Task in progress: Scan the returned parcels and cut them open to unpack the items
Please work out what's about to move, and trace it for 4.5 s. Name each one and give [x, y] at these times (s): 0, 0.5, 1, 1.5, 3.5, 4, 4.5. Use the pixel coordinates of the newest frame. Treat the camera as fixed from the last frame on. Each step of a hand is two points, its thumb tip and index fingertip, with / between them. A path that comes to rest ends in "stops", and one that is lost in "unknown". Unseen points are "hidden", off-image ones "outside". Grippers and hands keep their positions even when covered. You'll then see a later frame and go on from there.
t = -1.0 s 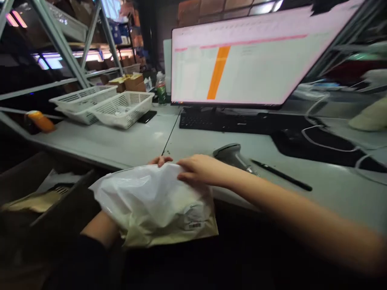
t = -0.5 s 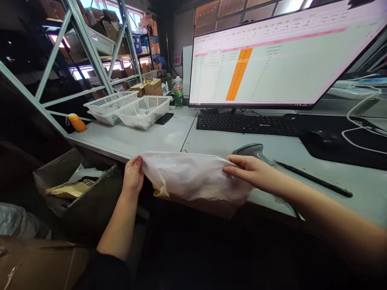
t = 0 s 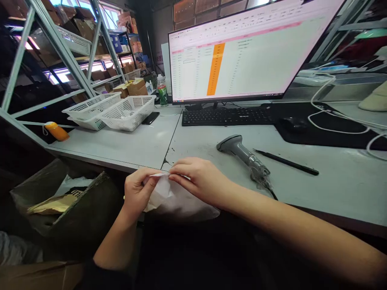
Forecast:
frosted plastic zip bag: [178, 201] [161, 187] [170, 188] [172, 191] [175, 217] [177, 220] [183, 224]
lilac garment: hidden hidden hidden hidden [186, 215] [185, 219] [187, 224]
left hand: [158, 174]/[162, 174] [108, 158]/[110, 169] [140, 162]/[141, 169] [148, 167]/[148, 170] [185, 234]/[187, 236] [183, 243]/[195, 241] [175, 235]/[178, 242]
right hand: [169, 177]/[169, 178] [215, 192]/[215, 196] [205, 192]/[194, 176] [194, 197]/[194, 193] unknown

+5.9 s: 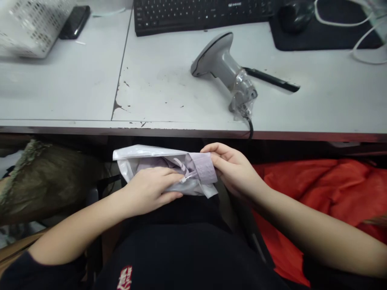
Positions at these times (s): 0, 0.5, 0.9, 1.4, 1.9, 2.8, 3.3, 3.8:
frosted plastic zip bag: [158, 168] [154, 171] [150, 169] [150, 170] [148, 170] [158, 167] [160, 163] [166, 157]
lilac garment: [189, 169] [194, 166] [191, 170] [185, 173] [185, 176] [181, 168] [171, 164] [170, 155]
left hand: [179, 191]/[185, 179] [186, 202]/[190, 192] [184, 173]/[182, 172] [175, 161]/[171, 169] [179, 169]/[173, 171] [146, 179]/[150, 180] [164, 187]/[167, 181] [155, 176]/[155, 176]
right hand: [203, 154]/[202, 153] [205, 155]/[202, 155] [197, 160]/[192, 161] [196, 161]/[195, 163] [196, 163]/[197, 162] [205, 152]/[200, 145] [182, 170]/[179, 158] [191, 159]/[192, 146]

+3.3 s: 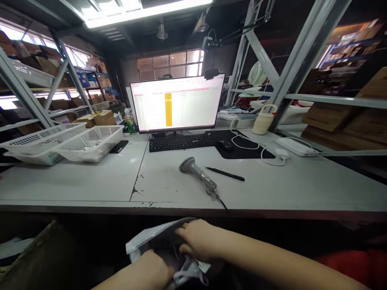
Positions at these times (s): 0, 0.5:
frosted plastic zip bag: [162, 246] [167, 236]
lilac garment: [172, 248] [170, 233]
left hand: [167, 288]/[170, 278] [156, 263]/[157, 260]
right hand: [182, 252]/[179, 239] [187, 237]/[187, 224]

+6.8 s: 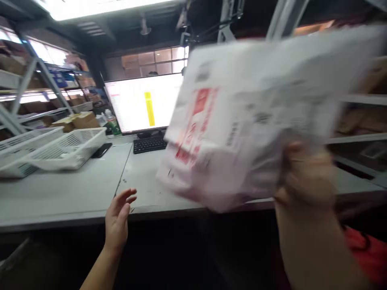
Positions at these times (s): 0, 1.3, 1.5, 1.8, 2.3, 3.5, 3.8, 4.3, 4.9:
white mailer with red print: [254, 121] [103, 181] [103, 180] [99, 182] [91, 171] [92, 175] [94, 174] [114, 186] [124, 217]
gray barcode scanner: hidden [140, 160] [132, 162] [154, 156] [162, 171] stops
black utility knife: [204, 171] [204, 171] [204, 171] [204, 171] [204, 171] [204, 171] [201, 169] [173, 182] [172, 172]
left hand: [127, 202]/[130, 189] [109, 207]/[104, 197] [110, 208]/[106, 198] [107, 204]/[99, 197] [98, 189]/[90, 184] [97, 192]/[92, 189] [97, 190]/[91, 186] [104, 214]/[102, 203] [85, 256]/[91, 219]
right hand: [253, 138]/[243, 127] [135, 156]/[135, 138] [128, 158]/[129, 139] [148, 154]/[148, 140] [179, 153]/[178, 155] [188, 154]/[184, 148] [203, 170]/[198, 164] [160, 169]/[163, 166] [154, 178]/[159, 174]

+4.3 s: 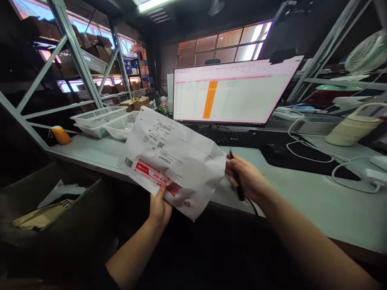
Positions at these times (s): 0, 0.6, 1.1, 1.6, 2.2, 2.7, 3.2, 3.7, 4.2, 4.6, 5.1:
white mailer with red print: [172, 163] [187, 188] [187, 222] [182, 224] [178, 224] [205, 203] [200, 205] [196, 202] [197, 200] [191, 193] [193, 196]
black utility knife: [236, 176] [242, 166] [217, 188] [212, 198] [212, 203] [239, 175] [237, 175] [235, 171] [234, 170] [232, 171] [244, 177]
left hand: [164, 181]/[160, 172] [162, 202]/[166, 178] [176, 207]/[176, 185] [177, 213]/[179, 191] [178, 197]/[177, 197] [173, 205]/[180, 177] [174, 204]/[178, 179] [170, 187]/[171, 187] [180, 183]/[176, 187] [176, 172]/[173, 175] [175, 170]/[173, 172]
right hand: [226, 160]/[223, 159] [220, 166]/[218, 165] [203, 191]/[204, 193] [212, 200]/[208, 192] [205, 202]/[204, 192] [220, 176]/[222, 177] [221, 176]/[224, 177] [220, 172]/[222, 172] [220, 170]/[222, 167] [227, 174]/[224, 168] [240, 180]/[234, 173]

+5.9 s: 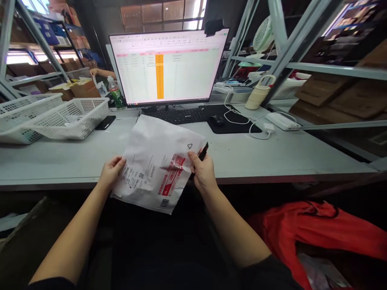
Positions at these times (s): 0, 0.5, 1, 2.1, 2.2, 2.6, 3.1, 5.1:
white mailer with red print: [158, 164] [159, 185] [149, 167] [159, 207] [165, 209] [169, 212] hidden [159, 193]
black utility knife: [203, 153] [201, 163] [200, 170] [169, 187] [174, 179] [160, 193] [192, 164] hidden
left hand: [126, 159]/[126, 159] [138, 183]/[137, 181] [120, 175]/[118, 167] [136, 188]/[137, 189] [137, 191]/[140, 191] [139, 196]/[143, 196] unknown
right hand: [190, 150]/[192, 144] [185, 160]/[185, 157] [186, 181]/[177, 170] [160, 193]/[163, 195] [165, 180]/[169, 183] [166, 197]/[158, 191] [193, 163]/[179, 154] unknown

